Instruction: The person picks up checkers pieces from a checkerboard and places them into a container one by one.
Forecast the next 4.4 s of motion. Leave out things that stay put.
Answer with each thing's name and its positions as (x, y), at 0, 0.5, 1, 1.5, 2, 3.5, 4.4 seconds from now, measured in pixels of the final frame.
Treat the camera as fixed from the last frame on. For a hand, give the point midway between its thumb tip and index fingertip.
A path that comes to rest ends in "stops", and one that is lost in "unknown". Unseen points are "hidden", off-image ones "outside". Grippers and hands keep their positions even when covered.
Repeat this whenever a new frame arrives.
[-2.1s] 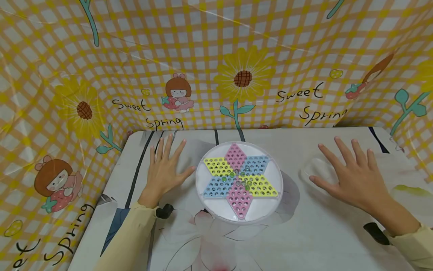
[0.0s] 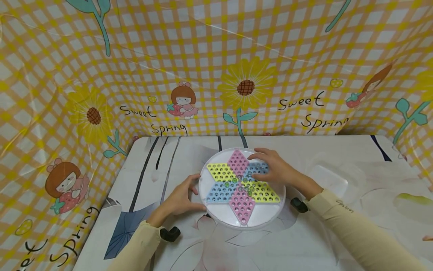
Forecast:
clear bluish glass marble: (249, 175) (249, 175) (249, 173) (249, 173) (250, 171) (255, 160) (296, 151)
right hand: (261, 168) (261, 173) (260, 175) (260, 175) (262, 171) (267, 161) (306, 152)

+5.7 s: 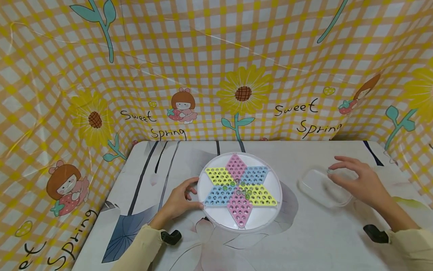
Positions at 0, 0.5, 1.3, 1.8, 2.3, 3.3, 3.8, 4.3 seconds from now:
clear bluish glass marble: (330, 172) (330, 175) (316, 184) stops
right hand: (338, 172) (339, 176) (338, 175) (334, 168) (315, 167) (273, 177) (264, 186) (260, 193)

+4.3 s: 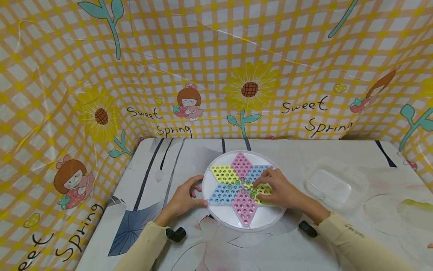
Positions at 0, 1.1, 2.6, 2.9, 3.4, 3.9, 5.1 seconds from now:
yellow-green glass marble: (254, 191) (255, 191) (277, 179) (296, 175) (333, 174) (348, 178) (317, 179)
right hand: (266, 192) (266, 192) (288, 179) (307, 176) (341, 176) (355, 179) (346, 176)

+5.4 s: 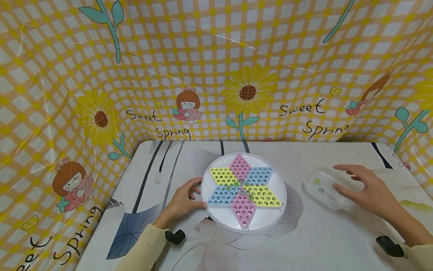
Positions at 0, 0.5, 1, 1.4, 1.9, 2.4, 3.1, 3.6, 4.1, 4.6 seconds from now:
right hand: (342, 176) (338, 169) (324, 160) (311, 158) (291, 156) (271, 162) (260, 175) (258, 183) stops

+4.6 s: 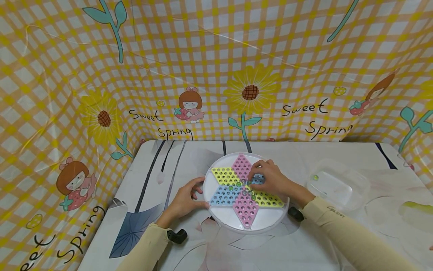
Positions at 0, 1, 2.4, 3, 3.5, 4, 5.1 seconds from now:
green glass marble: (249, 182) (253, 176) (289, 168) (324, 169) (338, 174) (337, 175) (321, 181)
right hand: (261, 183) (265, 177) (299, 170) (332, 171) (347, 174) (346, 175) (342, 169)

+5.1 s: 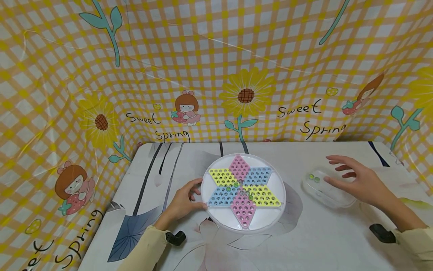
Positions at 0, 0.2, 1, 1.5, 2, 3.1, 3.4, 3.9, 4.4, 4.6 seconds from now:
green glass marble: (250, 198) (250, 198) (250, 198) (250, 198) (250, 198) (250, 198) (251, 197) (251, 197) (254, 192) (256, 189)
right hand: (335, 167) (330, 167) (308, 167) (293, 172) (278, 179) (261, 197) (262, 198) (262, 197) (265, 193) (267, 191)

